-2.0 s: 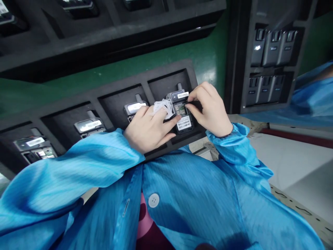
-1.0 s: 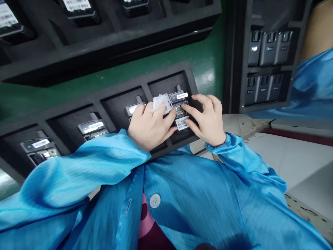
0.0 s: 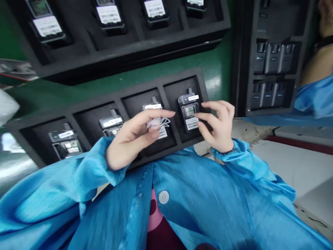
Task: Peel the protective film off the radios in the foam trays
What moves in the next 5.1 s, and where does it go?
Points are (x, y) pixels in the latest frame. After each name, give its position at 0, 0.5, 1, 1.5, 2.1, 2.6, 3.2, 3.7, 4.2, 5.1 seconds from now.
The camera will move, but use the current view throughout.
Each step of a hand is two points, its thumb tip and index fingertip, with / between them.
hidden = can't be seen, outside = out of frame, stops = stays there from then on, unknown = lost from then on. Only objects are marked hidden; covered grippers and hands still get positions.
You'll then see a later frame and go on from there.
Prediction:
bunch of white gasket frames: (158, 123) (135, 126) (129, 127) (91, 111) (123, 116) (135, 120) (135, 120) (132, 116) (135, 118) (83, 155)
thin translucent gasket frame: hidden hidden (141, 135) (149, 128) (151, 122) (153, 122) stops
left hand: (160, 133)/(172, 116) (140, 142)/(147, 106) (133, 136)/(145, 114) (117, 125)/(126, 120) (132, 134)/(141, 133) (141, 135)/(152, 126) (141, 136)/(151, 126) (143, 134)/(151, 118) (144, 135)/(152, 123) (93, 178)/(91, 130)
right hand: (197, 123)/(195, 116) (147, 127)/(148, 123) (147, 136)/(145, 136) (155, 125)/(158, 126) (157, 122)/(160, 122) (160, 116)/(161, 116) (165, 131)/(162, 126) (163, 130)/(159, 116) (166, 133)/(161, 123) (113, 150)/(110, 142)

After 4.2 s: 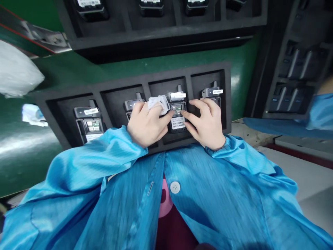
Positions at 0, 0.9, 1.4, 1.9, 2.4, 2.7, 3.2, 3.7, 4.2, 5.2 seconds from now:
bunch of white gasket frames: (158, 104) (126, 127) (108, 130) (89, 127) (92, 110) (111, 115) (113, 116) (109, 113) (114, 116) (112, 114)
thin translucent gasket frame: hidden hidden (120, 138) (118, 148) (136, 119) (135, 119) (135, 119) (136, 120) (136, 116) (137, 116)
left hand: (165, 122)/(174, 111) (133, 150)/(136, 104) (109, 136)/(117, 115) (102, 127)/(110, 118) (109, 131)/(126, 126) (121, 132)/(135, 124) (123, 132)/(134, 124) (122, 128)/(132, 114) (125, 131)/(132, 120) (127, 131)/(131, 114)
right hand: (186, 123)/(183, 112) (152, 127)/(150, 119) (135, 139)/(135, 139) (128, 142)/(130, 143) (141, 116)/(145, 117) (143, 114)/(146, 114) (149, 126)/(145, 122) (149, 126)/(143, 114) (152, 130)/(143, 113) (150, 128)/(145, 116)

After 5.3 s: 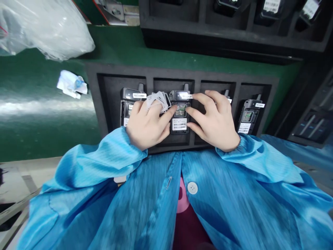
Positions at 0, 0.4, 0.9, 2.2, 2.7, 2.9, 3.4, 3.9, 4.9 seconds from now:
bunch of white gasket frames: (158, 101) (159, 104) (158, 105) (119, 131) (115, 123) (119, 127) (115, 120) (111, 113) (103, 111)
thin translucent gasket frame: hidden hidden hidden hidden (131, 137) (130, 141) (133, 127) (140, 134) (130, 130)
left hand: (167, 122)/(176, 105) (167, 122)/(177, 111) (167, 124)/(177, 116) (116, 150)/(128, 110) (116, 128)/(126, 109) (124, 130)/(134, 112) (107, 122)/(131, 112) (139, 136)/(137, 138) (124, 134)/(125, 136)
right hand: (188, 124)/(187, 110) (189, 124)/(188, 110) (190, 125)/(189, 117) (147, 129)/(146, 124) (147, 141)/(141, 146) (144, 147)/(138, 153) (139, 131)/(146, 125) (138, 133)/(132, 116) (137, 130)/(138, 128)

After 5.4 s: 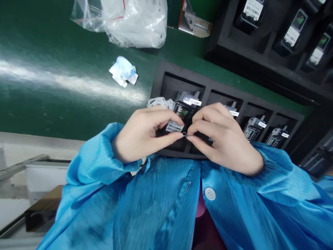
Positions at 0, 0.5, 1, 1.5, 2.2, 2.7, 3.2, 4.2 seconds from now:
bunch of white gasket frames: (161, 104) (149, 106) (152, 109) (155, 109) (156, 110) (159, 100) (159, 99) (159, 107)
thin translucent gasket frame: (185, 135) (181, 114) stops
left hand: (178, 131)/(179, 124) (160, 128)/(174, 121) (161, 130)/(176, 119) (160, 128)/(175, 117) (161, 128)/(178, 118) (165, 123)/(182, 107) (166, 121)/(179, 106) (164, 126)/(176, 117)
right hand: (190, 135)/(190, 136) (191, 111)/(191, 114) (193, 112)/(194, 114) (193, 116)/(192, 113) (195, 130)/(188, 121) (195, 128)/(189, 113) (190, 130)/(189, 112) (197, 126)/(191, 114)

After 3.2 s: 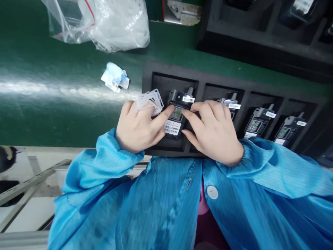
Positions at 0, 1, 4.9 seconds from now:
bunch of white gasket frames: (150, 101) (152, 110) hidden
left hand: (161, 122)/(173, 106) (160, 128)/(171, 118) unknown
right hand: (187, 130)/(183, 111) (194, 124)/(186, 112) outside

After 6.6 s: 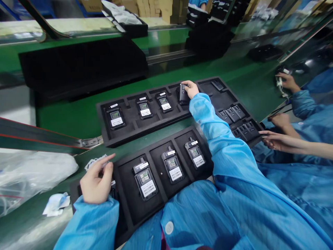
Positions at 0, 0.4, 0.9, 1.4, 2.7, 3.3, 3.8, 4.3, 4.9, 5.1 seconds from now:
black radio battery cover: (184, 94) (182, 95) (178, 96) (172, 100) (165, 104) (167, 103) (181, 103) stops
left hand: (111, 163)/(110, 155) (112, 163)/(110, 155) (112, 163)/(111, 155) (112, 163)/(112, 155) (110, 163)/(112, 156) (110, 164)/(112, 155) (113, 164)/(115, 155) (111, 165)/(113, 155) (101, 163)/(102, 151) (99, 164)/(95, 151)
right hand: (184, 87)/(181, 84) (185, 86)/(181, 86) (181, 88)/(180, 89) (181, 87)/(181, 91) (181, 90)/(180, 93) (178, 95)/(183, 93) (178, 100)/(183, 89) (192, 104)/(192, 89) (217, 126)/(213, 124) (208, 124)/(205, 122)

